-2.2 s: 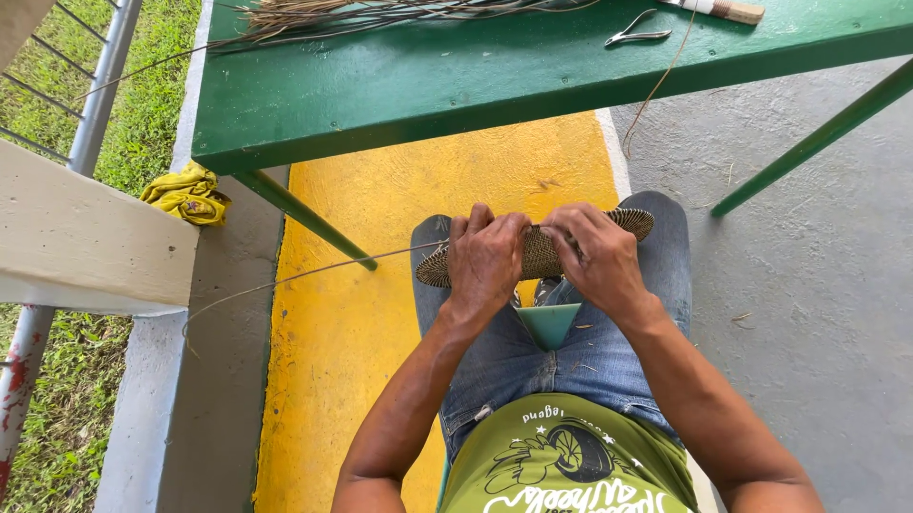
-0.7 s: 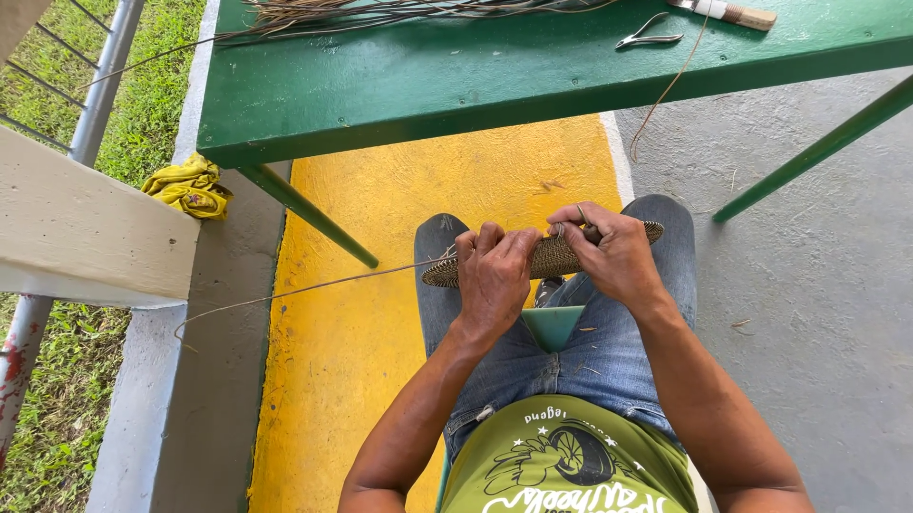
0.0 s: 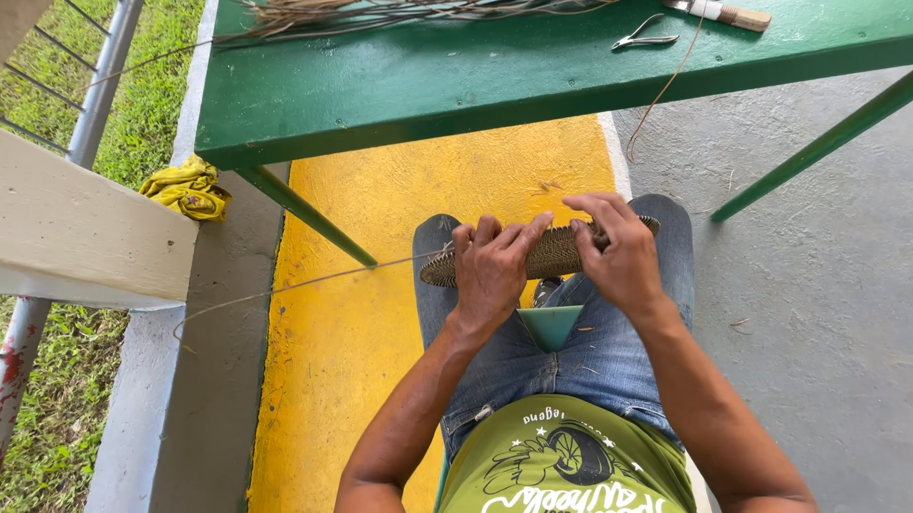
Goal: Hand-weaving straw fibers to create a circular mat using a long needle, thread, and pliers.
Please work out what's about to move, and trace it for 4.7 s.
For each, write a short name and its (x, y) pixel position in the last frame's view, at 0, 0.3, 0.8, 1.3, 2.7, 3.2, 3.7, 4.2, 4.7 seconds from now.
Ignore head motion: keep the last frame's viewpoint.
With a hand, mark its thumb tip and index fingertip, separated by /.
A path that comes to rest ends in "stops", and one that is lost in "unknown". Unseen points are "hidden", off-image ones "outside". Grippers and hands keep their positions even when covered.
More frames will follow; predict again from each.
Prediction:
left hand: (527, 245)/(547, 216) (526, 239)/(543, 210) (535, 238)/(534, 225) (541, 243)/(537, 235) (531, 247)/(533, 227) (525, 247)/(539, 221) (526, 240)/(533, 218) (537, 240)/(531, 226) (526, 244)/(520, 234)
right hand: (566, 227)/(564, 211) (547, 236)/(552, 227) (551, 260)/(563, 242) (554, 227)/(560, 221) (550, 234)/(543, 231) (549, 234)/(550, 212) (541, 242)/(542, 231) (546, 227)/(546, 215) (541, 241)/(545, 228)

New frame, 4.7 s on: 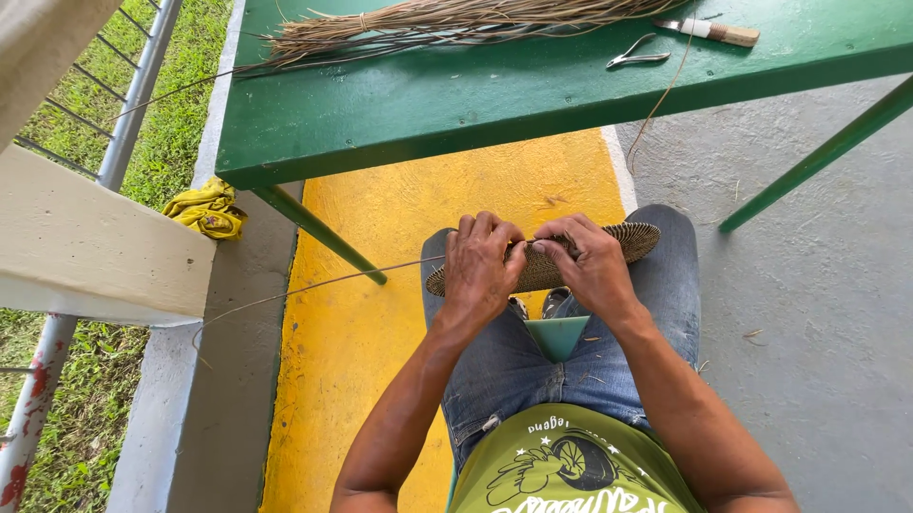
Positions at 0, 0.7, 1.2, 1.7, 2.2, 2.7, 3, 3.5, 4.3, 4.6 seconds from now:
oval woven straw mat: (541, 265) (542, 265) (539, 261) (542, 253) (543, 251) (544, 252) (545, 253) (542, 253) (552, 334) (550, 334)
blue-handled awl needle: hidden hidden hidden (571, 383) (533, 305) (534, 305) (529, 307) (540, 300) (494, 249) (494, 247)
small knife with taped wooden handle: (709, 30) (709, 30) (709, 30) (709, 30) (709, 30) (709, 30) (709, 30) (709, 30) (694, 29) (720, 44)
left hand: (523, 250)/(518, 240) (528, 251)/(521, 242) (529, 247)/(521, 241) (526, 239)/(524, 228) (530, 241)/(528, 232) (529, 247)/(527, 236) (533, 254)/(528, 241) (528, 249)/(525, 241) (499, 258)/(508, 260) (497, 258)/(507, 262)
right hand: (537, 247)/(541, 235) (535, 234)/(540, 229) (538, 220)/(545, 217) (564, 360)/(554, 343) (534, 280)/(520, 265) (538, 277)/(520, 265) (540, 275)/(520, 269) (554, 261)/(524, 266) (705, 43)/(703, 21) (734, 56)/(746, 41)

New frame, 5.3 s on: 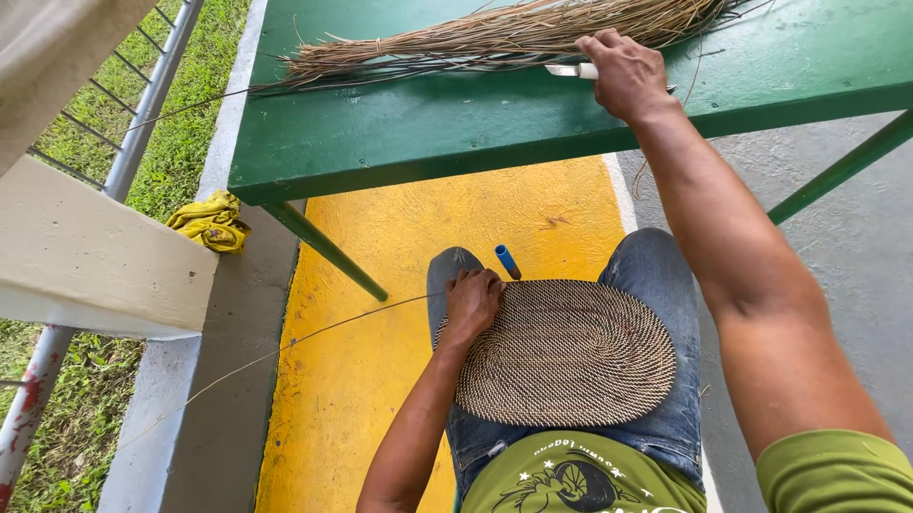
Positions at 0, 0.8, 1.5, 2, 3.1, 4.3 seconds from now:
small knife with taped wooden handle: (588, 71) (809, 51) (688, 318) (798, 410) (688, 255) (640, 290)
single pale straw strand: hidden hidden (598, 256) (584, 244) (602, 272) (614, 305)
left hand: (500, 284)/(497, 286) (489, 281)/(484, 282) (554, 211)/(557, 208) (526, 194)/(529, 194) (592, 285)/(603, 300) (592, 311)/(605, 330)
right hand: (609, 68)/(584, 44) (755, 49)/(745, 59) (654, 314)/(646, 311) (765, 406)/(770, 418) (656, 265)/(644, 244) (644, 292)/(643, 275)

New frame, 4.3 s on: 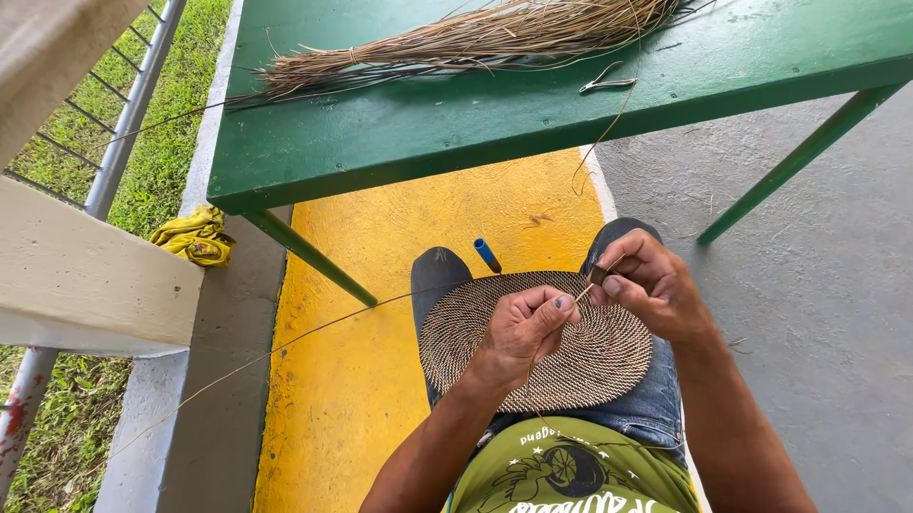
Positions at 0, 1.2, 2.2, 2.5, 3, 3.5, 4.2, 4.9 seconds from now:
small knife with taped wooden handle: (601, 276) (598, 272) (618, 282) (598, 265) (567, 297) (647, 149) (555, 82) (555, 82)
single pale straw strand: (582, 294) (580, 296) (583, 306) (554, 277) (563, 297) (507, 291) (528, 298) (837, 295)
left hand: (560, 300)/(573, 318) (559, 303)/(571, 319) (556, 309)/(567, 330) (541, 289)/(551, 303) (559, 304)/(561, 311) (503, 309)/(508, 322) (518, 316)/(517, 333) (488, 264)/(483, 268)
right hand: (610, 280)/(608, 264) (612, 280)/(609, 261) (630, 288)/(622, 276) (625, 274)/(609, 248) (584, 294)/(573, 290) (638, 156)/(640, 141) (546, 154)/(539, 152) (728, 258)/(718, 256)

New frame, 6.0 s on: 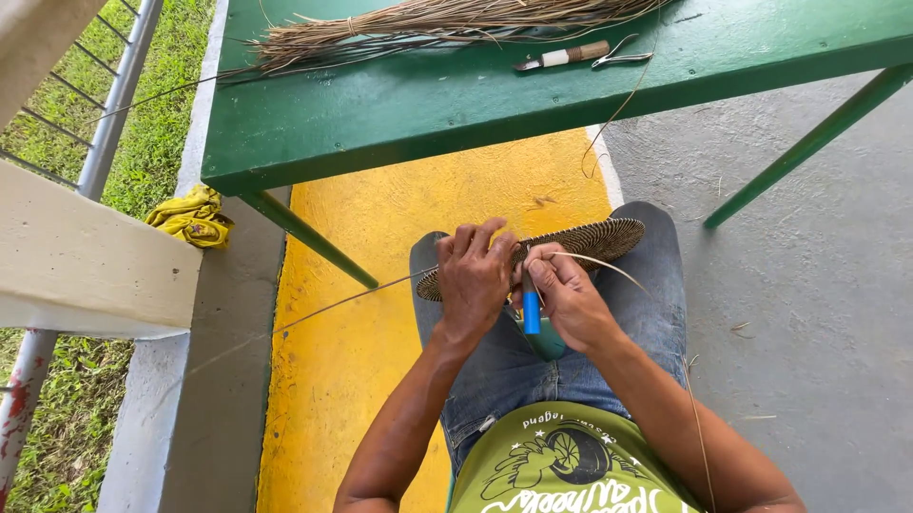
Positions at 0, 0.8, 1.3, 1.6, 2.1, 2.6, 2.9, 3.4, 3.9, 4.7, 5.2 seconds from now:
oval woven straw mat: (531, 258) (527, 274) (526, 277) (528, 277) (528, 267) (527, 264) (520, 267) (524, 272) stops
blue-handled awl needle: (531, 304) (561, 294) (583, 287) (587, 294) hidden hidden hidden (910, 412) hidden hidden hidden
single pale straw strand: (599, 262) (614, 245) (614, 251) (609, 256) (610, 240) (549, 234) (534, 252) (566, 367) (546, 388) (571, 398) (570, 391)
left hand: (517, 248)/(512, 238) (514, 268)/(517, 258) (516, 275)/(517, 263) (520, 276)/(518, 264) (514, 256)/(522, 238) (517, 247)/(521, 230) (513, 247)/(518, 230) (514, 266)/(519, 249) (513, 279)/(524, 253) (509, 280)/(518, 257) (517, 281)/(517, 261)
right hand: (536, 265)/(529, 265) (549, 226)/(543, 222) (548, 226)/(541, 225) (543, 236)/(536, 238) (630, 213)/(644, 168) (537, 267)/(537, 248) (561, 261)/(554, 257) (661, 254)/(646, 234) (549, 240)/(545, 233) (541, 244)/(536, 239) (539, 246)/(537, 238)

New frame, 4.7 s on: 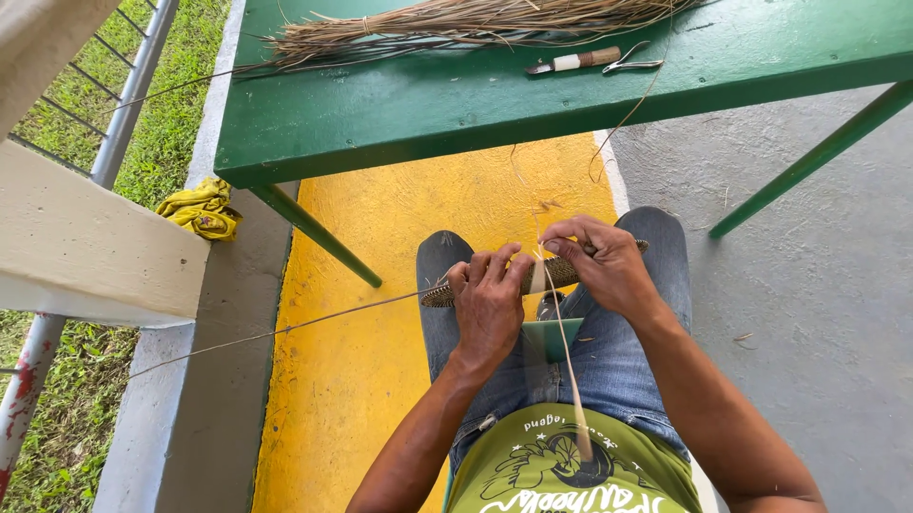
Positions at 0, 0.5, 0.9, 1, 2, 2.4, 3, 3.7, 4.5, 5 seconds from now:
blue-handled awl needle: hidden hidden hidden hidden hidden hidden (755, 354) (802, 372) hidden hidden
single pale straw strand: (576, 399) (575, 391) (601, 334) (527, 381) (559, 267) (822, 238) (684, 348) (695, 361) (541, 232) (544, 155)
left hand: (517, 278)/(527, 256) (524, 280)/(526, 259) (522, 282)/(526, 263) (523, 282)/(527, 265) (527, 247)/(524, 239) (525, 260)/(526, 249) (526, 269)/(527, 254) (524, 272)/(527, 255) (524, 237)/(524, 229) (522, 230)/(532, 213)
right hand: (551, 243)/(546, 239) (548, 245)/(547, 237) (542, 258)/(541, 252) (546, 255)/(542, 252) (567, 261)/(555, 255) (676, 308)/(672, 309) (805, 420)/(818, 404) (883, 476)/(870, 471) (541, 254)/(538, 231) (536, 204)/(533, 199)

